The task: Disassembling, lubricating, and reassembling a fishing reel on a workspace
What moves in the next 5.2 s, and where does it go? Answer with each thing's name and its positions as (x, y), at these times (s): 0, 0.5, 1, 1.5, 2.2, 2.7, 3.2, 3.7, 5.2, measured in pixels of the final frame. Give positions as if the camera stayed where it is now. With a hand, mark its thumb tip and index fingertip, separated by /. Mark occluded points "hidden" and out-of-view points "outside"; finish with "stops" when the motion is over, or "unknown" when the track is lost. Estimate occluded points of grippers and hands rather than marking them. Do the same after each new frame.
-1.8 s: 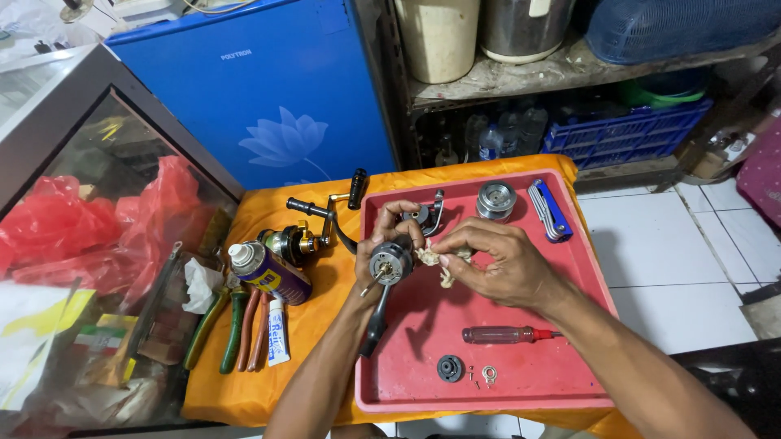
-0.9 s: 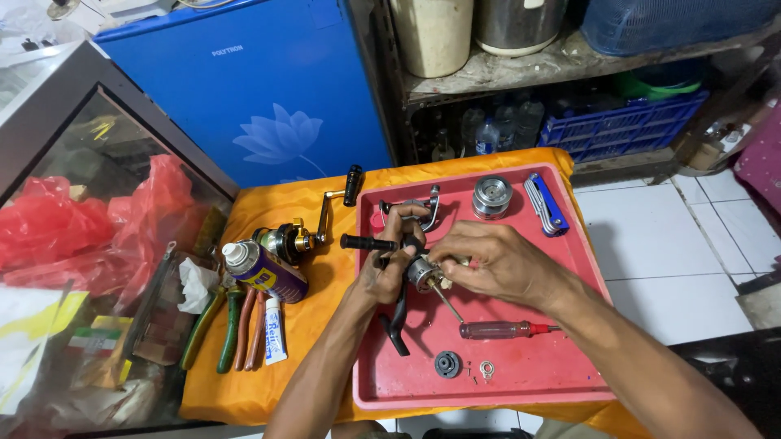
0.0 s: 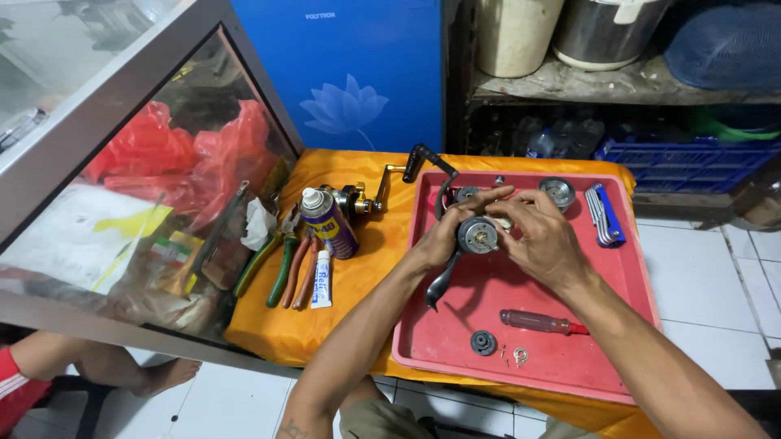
gray spinning reel body with black crank: (475, 237) (456, 225) (459, 229) (473, 243) (474, 246) (477, 249) (478, 249) (465, 238) (449, 231)
small crumpled cream rag: (502, 224) (495, 224) (486, 223) (510, 233) (499, 238) (517, 237) (517, 240) (511, 241) (513, 209)
left hand: (478, 220)/(516, 189) (453, 206)/(484, 160) (456, 209)/(487, 163) (473, 231)/(503, 178) (477, 231)/(507, 183) (481, 233)/(506, 179) (479, 233)/(503, 173) (459, 223)/(480, 160) (445, 211)/(494, 174)
right hand: (497, 224)/(491, 211) (492, 226)/(480, 207) (496, 231)/(490, 220) (504, 235)/(497, 230) (507, 237)/(494, 237) (503, 242)/(505, 240) (504, 242)/(502, 240) (490, 243)/(489, 237) (507, 215)/(506, 194)

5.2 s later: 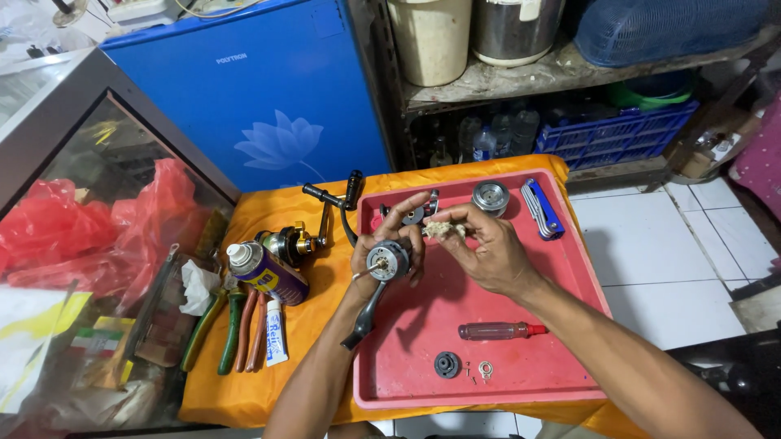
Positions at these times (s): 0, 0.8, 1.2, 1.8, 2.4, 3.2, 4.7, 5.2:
gray spinning reel body with black crank: (388, 261) (383, 238) (389, 231) (386, 222) (383, 217) (386, 228) stops
small crumpled cream rag: (443, 229) hidden hidden hidden (438, 290) hidden hidden hidden
left hand: (378, 244)/(424, 195) (367, 216)/(422, 192) (370, 206)/(430, 199) (364, 209)/(414, 222) (360, 212)/(390, 208) (367, 204)/(397, 192) (399, 218)/(379, 209) (403, 217)/(383, 202)
right hand: (439, 236)/(433, 215) (414, 240)/(400, 230) (403, 254)/(410, 230) (396, 263)/(407, 216) (408, 297)/(403, 281) (386, 315)/(377, 304) (426, 242)/(423, 237) (424, 245)/(426, 242)

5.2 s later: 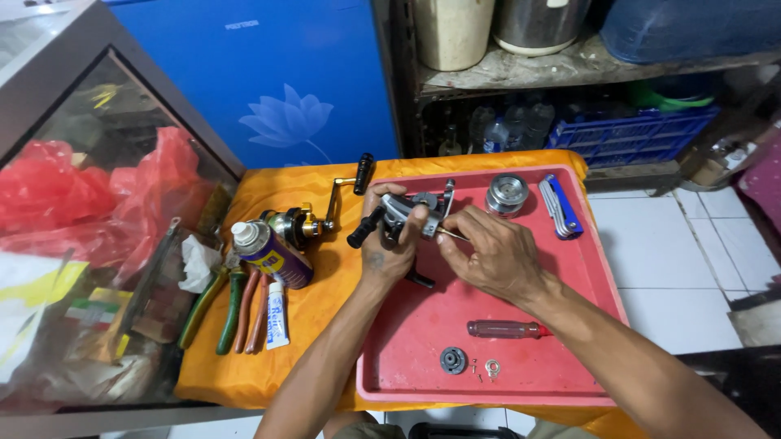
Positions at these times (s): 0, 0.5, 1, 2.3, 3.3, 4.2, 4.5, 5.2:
gray spinning reel body with black crank: (406, 216) (413, 216) (415, 216) (411, 214) (411, 215) (433, 240) (446, 241) (500, 242)
left hand: (421, 206)/(401, 188) (432, 218)/(408, 186) (431, 214)/(413, 190) (427, 207)/(406, 185) (422, 205)/(403, 185) (425, 201)/(449, 208) (401, 206)/(435, 204) (390, 222)/(406, 207)
right hand: (442, 236)/(444, 234) (445, 234)/(455, 235) (453, 229)/(463, 248) (447, 232)/(450, 235) (450, 230)/(459, 246) (414, 262)/(425, 201) (428, 264)/(437, 212) (476, 258)/(484, 221)

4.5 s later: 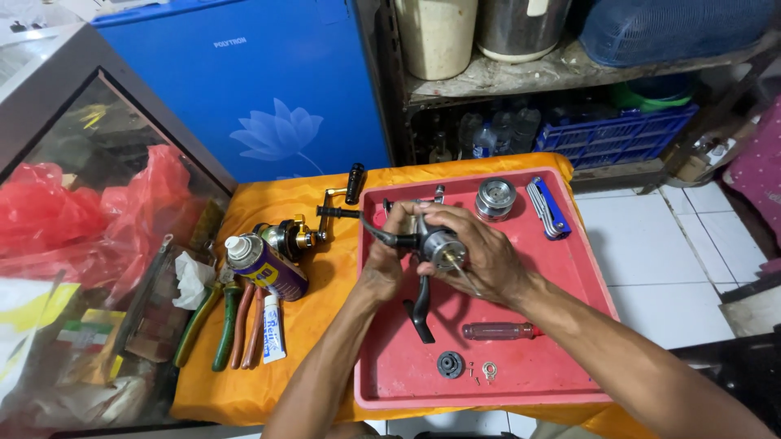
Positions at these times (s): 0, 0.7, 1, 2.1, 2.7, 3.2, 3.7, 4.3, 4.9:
gray spinning reel body with black crank: (434, 245) (486, 244) (480, 255) (490, 261) (488, 267) (482, 269) (498, 225) (489, 238) (475, 252)
left hand: (389, 212)/(423, 209) (379, 229)/(395, 213) (377, 215)/(383, 241) (439, 266)/(431, 263) (439, 268)/(429, 264) (435, 264)/(428, 254) (437, 265)/(428, 242) (421, 257)/(413, 259) (417, 252)/(401, 256)
right hand: (417, 268)/(424, 217) (463, 260)/(470, 224) (454, 271)/(464, 235) (465, 277)/(475, 245) (462, 277)/(474, 247) (451, 286)/(465, 254) (473, 232)/(478, 215) (463, 251)/(471, 229) (457, 274)/(459, 247)

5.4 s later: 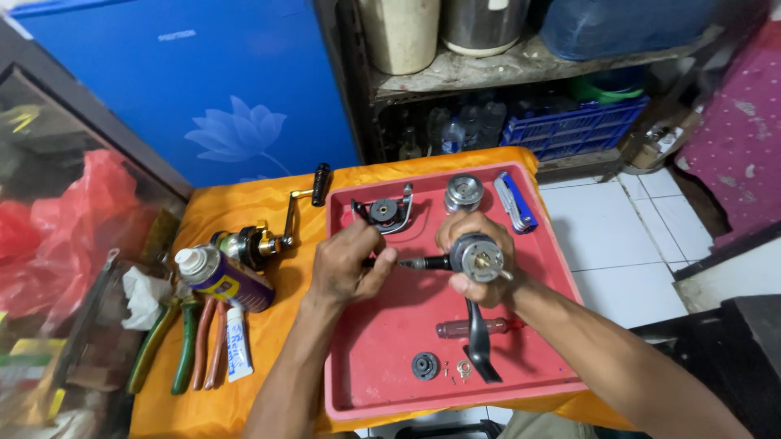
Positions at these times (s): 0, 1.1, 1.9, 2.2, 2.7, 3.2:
gray spinning reel body with black crank: (476, 257) (430, 284) (382, 258) (379, 258) (373, 243) (371, 239)
left hand: (393, 255)/(378, 258) (415, 328)/(432, 237) (366, 250)/(398, 242) (363, 232)/(394, 241) (359, 229)/(367, 226) (381, 240)/(362, 230)
right hand: (448, 280)/(448, 248) (408, 315)/(404, 266) (401, 272)/(391, 256) (400, 267)/(392, 260) (407, 250)/(403, 242) (410, 240)/(405, 237)

